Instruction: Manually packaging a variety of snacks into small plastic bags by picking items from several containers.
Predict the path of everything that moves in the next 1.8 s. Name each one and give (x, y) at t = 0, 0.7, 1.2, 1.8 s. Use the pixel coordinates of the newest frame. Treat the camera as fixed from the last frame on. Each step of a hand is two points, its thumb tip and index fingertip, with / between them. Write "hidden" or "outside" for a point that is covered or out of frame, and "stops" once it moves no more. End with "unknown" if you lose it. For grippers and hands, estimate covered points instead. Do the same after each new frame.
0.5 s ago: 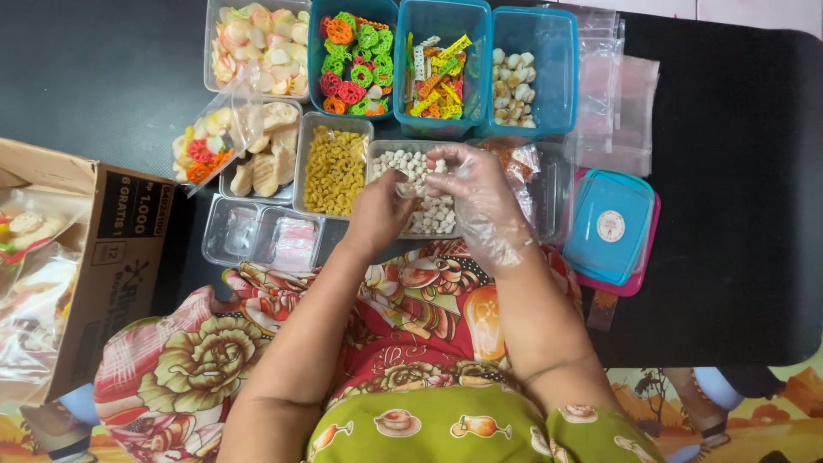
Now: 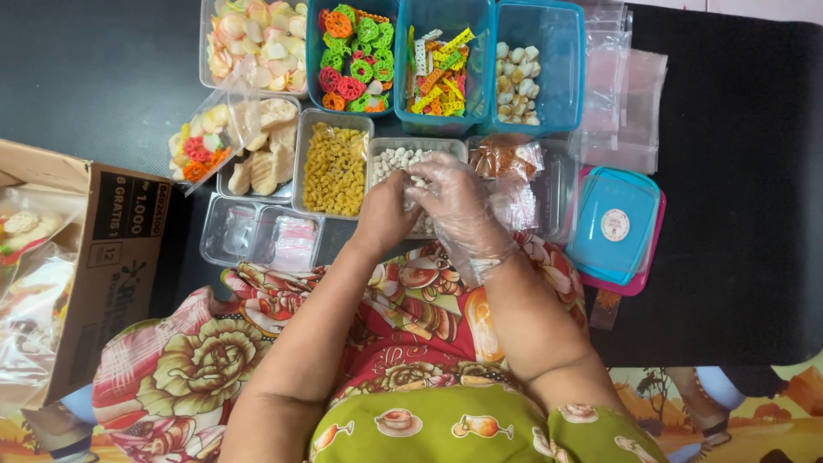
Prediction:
small clear plastic bag: (413, 188) (410, 187) (399, 181) (398, 177)
left hand: (420, 199)/(409, 183) (423, 193)/(410, 183) (417, 182)/(400, 175) (412, 177)/(399, 171)
right hand: (410, 195)/(408, 174) (414, 188)/(397, 175) (426, 174)/(414, 174) (423, 168)/(422, 149)

